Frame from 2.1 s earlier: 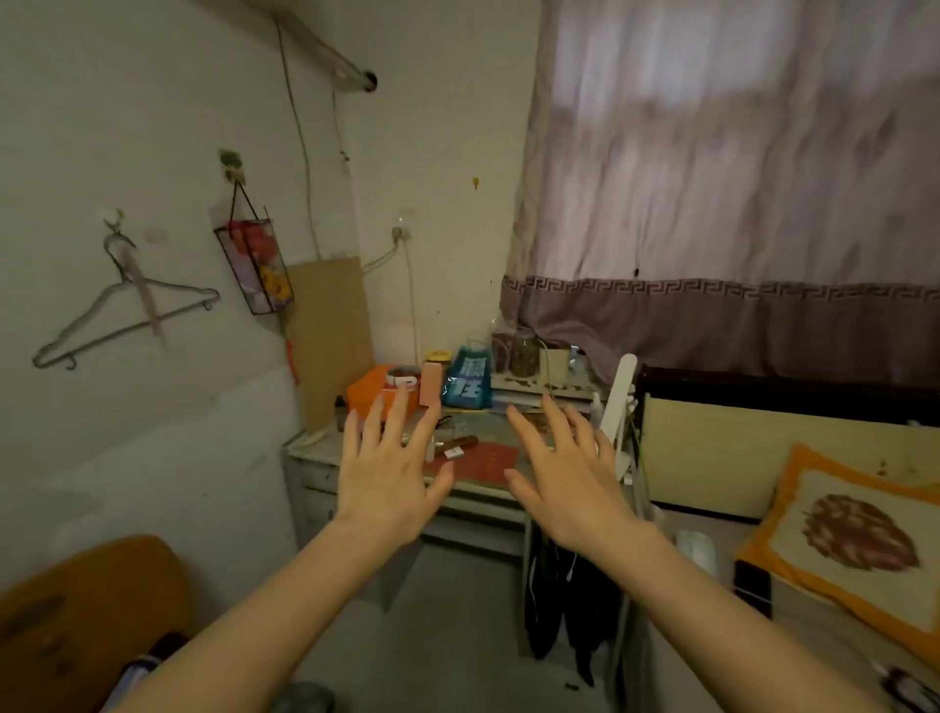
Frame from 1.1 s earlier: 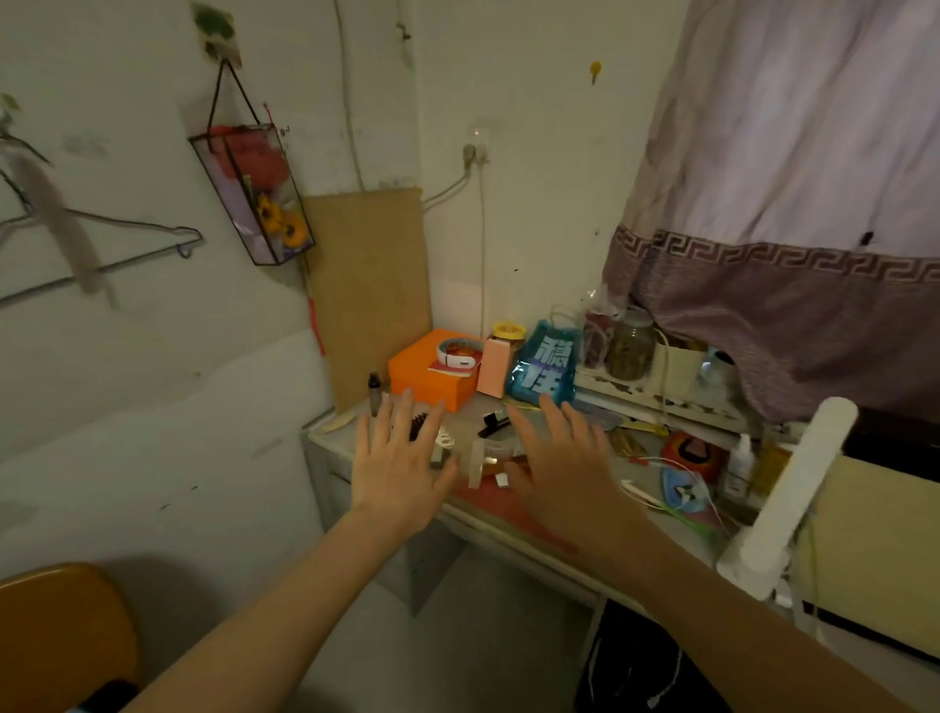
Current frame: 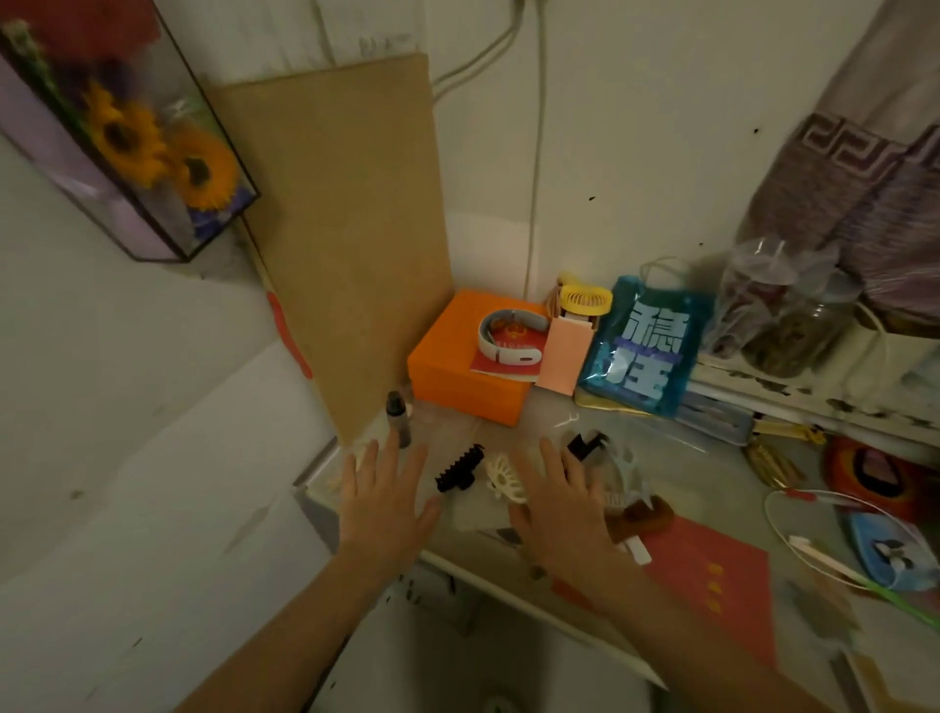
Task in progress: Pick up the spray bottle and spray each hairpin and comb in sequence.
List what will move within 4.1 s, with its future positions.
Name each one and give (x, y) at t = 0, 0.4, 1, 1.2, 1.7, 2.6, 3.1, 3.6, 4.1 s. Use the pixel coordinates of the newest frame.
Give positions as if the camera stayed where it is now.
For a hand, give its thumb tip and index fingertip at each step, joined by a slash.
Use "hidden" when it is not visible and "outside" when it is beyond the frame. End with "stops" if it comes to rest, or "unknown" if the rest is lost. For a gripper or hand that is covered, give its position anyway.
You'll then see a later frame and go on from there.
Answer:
dark spray bottle: (398, 420) (398, 420) (398, 420) (398, 420) (402, 419) (430, 380) (431, 375) (424, 375) (438, 374)
clear bottle cap: (394, 400) (394, 400) (394, 400) (394, 400) (405, 381) (428, 343) (433, 338) (430, 334) (442, 326)
left hand: (435, 512)/(408, 484) (417, 454)/(396, 464) (370, 442)/(373, 391) (371, 432)/(378, 381) (400, 396)/(405, 384) (424, 323)/(435, 330) (429, 316)/(443, 312) (424, 313)/(440, 308) (433, 306)/(447, 305)
right hand: (508, 513)/(514, 457) (476, 488)/(486, 445) (406, 433)/(429, 405) (403, 434)/(426, 407) (419, 427)/(443, 406) (406, 360)/(428, 329) (408, 351)/(435, 320) (410, 347)/(427, 310) (420, 346)/(448, 313)

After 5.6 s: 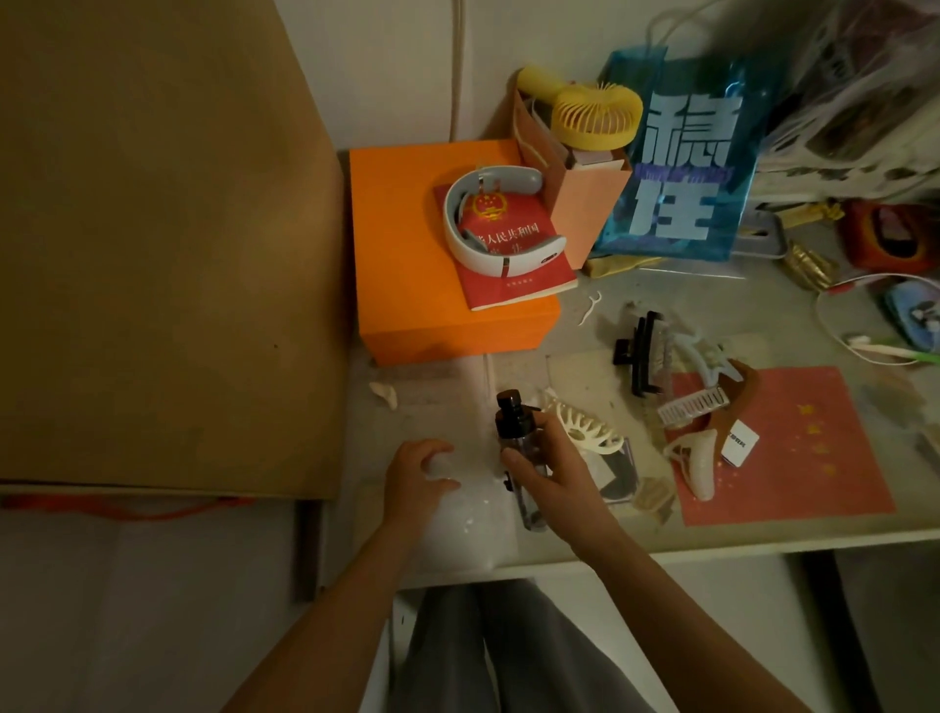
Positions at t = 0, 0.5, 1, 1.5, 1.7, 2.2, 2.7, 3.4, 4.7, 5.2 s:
dark spray bottle: (521, 463) (576, 462) (777, 412) (877, 365) (877, 359) (877, 362) (900, 346) outside hidden hidden
pale blue hair claw clip: (707, 359) (707, 359) (707, 359) (707, 359) (707, 359) (709, 350) (764, 317) outside hidden hidden
left hand: (458, 480)/(452, 449) (486, 450)/(467, 409) (676, 395)/(633, 335) (793, 360)/(726, 333) (799, 354)/(729, 336) (741, 339)/(716, 350) (770, 301)/(769, 308) outside unknown
right hand: (505, 450)/(507, 416) (558, 447)/(565, 411) (759, 398)/(764, 365) (854, 356)/(848, 334) (854, 351)/(854, 325) (856, 355)/(847, 327) (881, 334)/(874, 311) outside unknown

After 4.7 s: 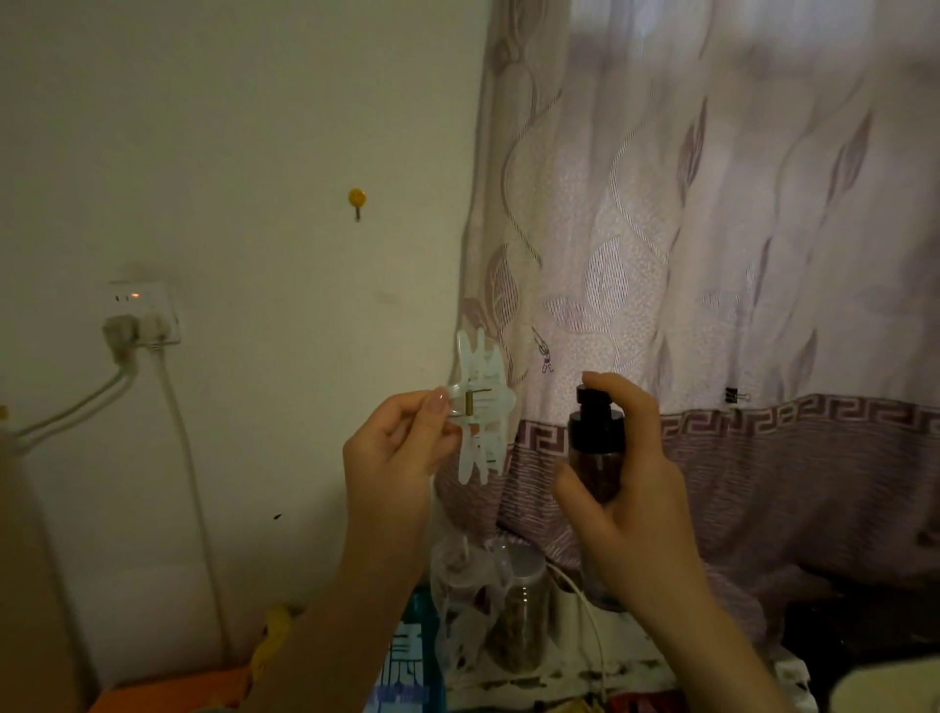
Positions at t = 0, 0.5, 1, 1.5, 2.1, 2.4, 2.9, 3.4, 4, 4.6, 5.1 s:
dark spray bottle: (596, 492) (612, 506) (611, 550) (612, 550) (585, 537) (609, 538) (625, 557) (631, 532) (621, 527) (617, 551) (620, 562)
pale blue hair claw clip: (482, 406) (482, 414) (481, 420) (488, 432) (516, 468) (540, 480) (556, 517) (536, 478) (494, 444) (503, 453) (504, 477)
left hand: (442, 395)/(458, 392) (439, 400)/(456, 397) (438, 408)/(454, 402) (443, 415)/(462, 412) (485, 460)/(494, 458) (512, 467)/(507, 403) (524, 486)/(559, 429) (503, 443)/(515, 416) (461, 421)/(457, 401) (465, 431)/(465, 409) (467, 456)/(463, 436)
right hand: (558, 467)/(577, 389) (566, 481)/(587, 410) (565, 518)/(589, 463) (537, 518)/(618, 408) (533, 486)/(581, 399) (562, 487)/(591, 402) (570, 510)/(574, 428) (593, 467)/(606, 403) (567, 489)/(611, 420) (566, 499)/(598, 457) (554, 541)/(633, 429)

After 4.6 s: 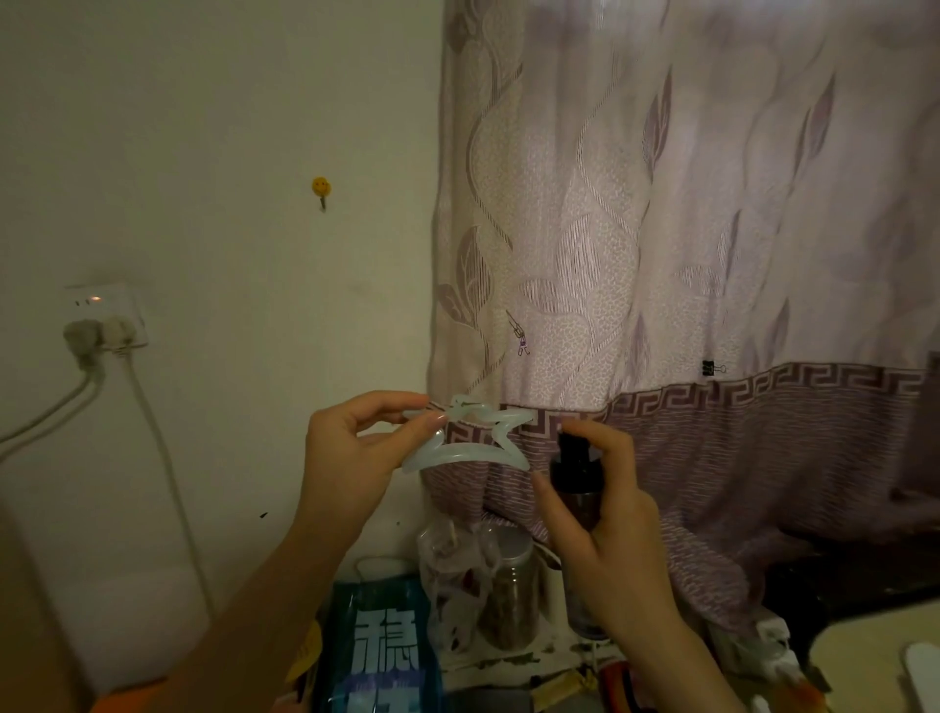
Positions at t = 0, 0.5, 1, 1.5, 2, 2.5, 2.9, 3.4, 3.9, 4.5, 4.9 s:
dark spray bottle: (582, 526) (587, 537) (589, 642) outside outside outside outside outside outside outside outside
pale blue hair claw clip: (470, 437) (472, 461) (489, 597) outside outside outside outside stops
left hand: (433, 418)/(431, 395) (436, 442)/(431, 423) (453, 570)/(456, 560) (498, 705)/(500, 686) outside outside outside outside outside outside outside
right hand: (533, 478)/(559, 435) (523, 521)/(597, 405) (532, 617)/(561, 525) outside/(600, 678) outside outside outside outside outside outside outside

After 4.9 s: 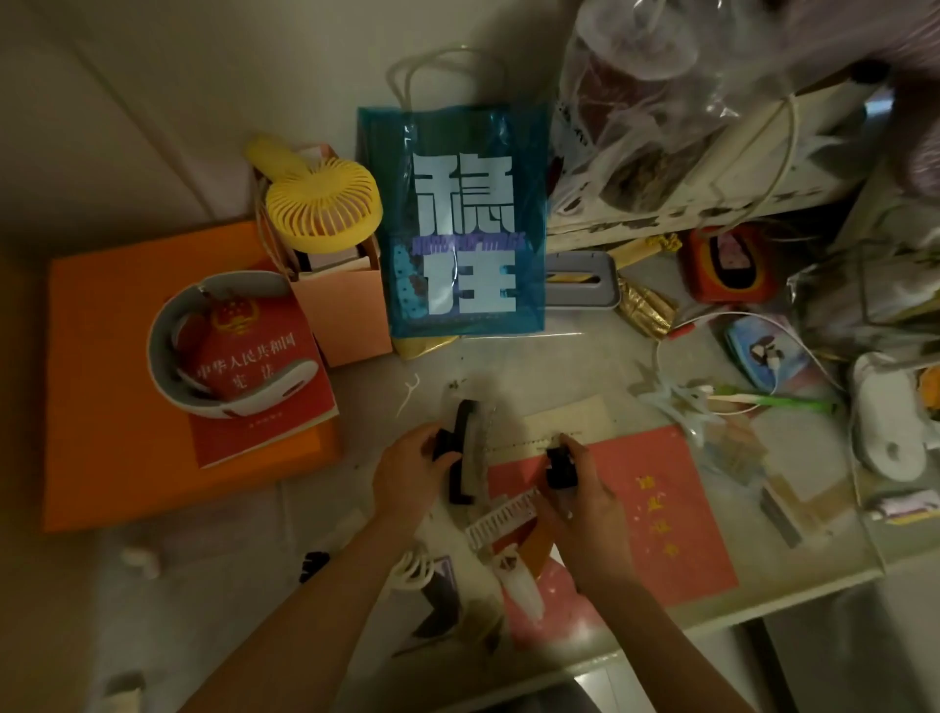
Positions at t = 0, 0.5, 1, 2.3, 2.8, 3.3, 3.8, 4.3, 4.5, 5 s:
dark spray bottle: (562, 495) (571, 483) (580, 460) hidden hidden hidden hidden hidden hidden hidden
black and clear rectangular hair claw clip: (466, 453) (457, 453) (489, 392) hidden hidden hidden hidden hidden hidden hidden
left hand: (458, 449)/(448, 431) (447, 443)/(440, 432) (455, 394)/(459, 377) unknown
right hand: (537, 496)/(554, 442) (544, 482)/(564, 425) (517, 432)/(566, 348) unknown

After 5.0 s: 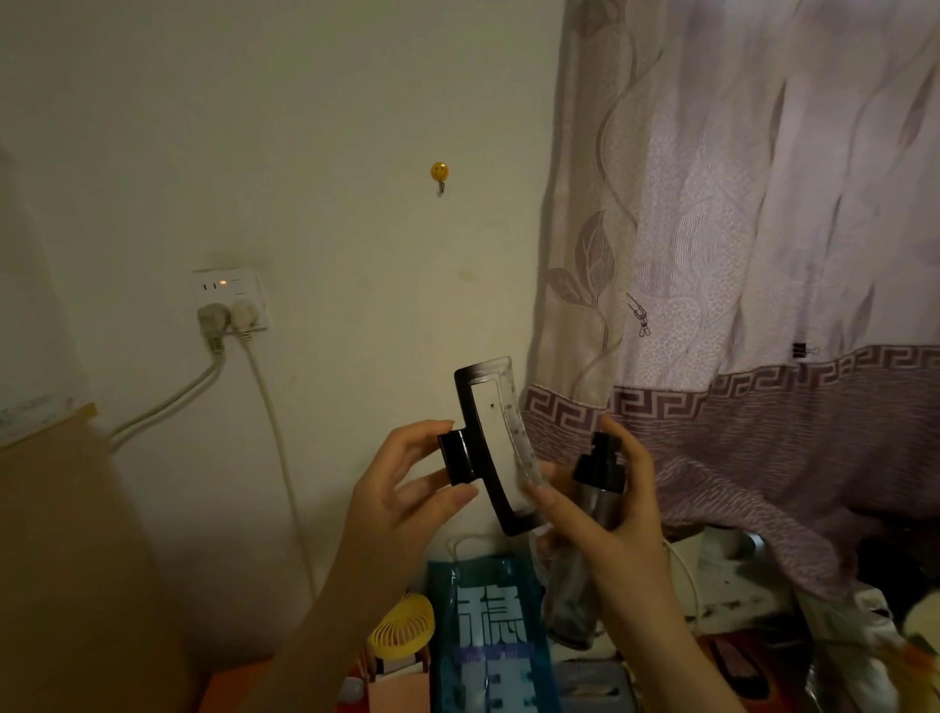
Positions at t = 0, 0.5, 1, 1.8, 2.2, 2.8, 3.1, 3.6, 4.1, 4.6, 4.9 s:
dark spray bottle: (585, 544) (608, 527) (617, 531) (642, 496) (636, 507) (637, 524) (636, 533) (627, 559) (615, 611) (625, 647) outside
black and clear rectangular hair claw clip: (495, 447) (492, 474) (495, 486) (467, 439) (470, 443) (474, 453) (475, 460) (496, 526) (500, 544) (527, 553) (550, 615)
left hand: (476, 496)/(460, 431) (459, 434)/(458, 358) (466, 426)/(478, 406) (408, 397)/(412, 377) (409, 402)/(412, 384) (412, 412)/(417, 394) (413, 422)/(417, 405) (444, 467)/(453, 444) (465, 494)/(460, 439) (516, 603)/(472, 480) (545, 678)/(499, 532)
right hand: (536, 500)/(591, 417) (556, 502)/(572, 436) (561, 514)/(572, 430) (605, 446)/(635, 386) (603, 449)/(624, 407) (608, 465)/(620, 422) (608, 467)/(623, 437) (562, 529)/(605, 428) (568, 572)/(599, 479) (588, 588)/(623, 519) (610, 653)/(646, 591)

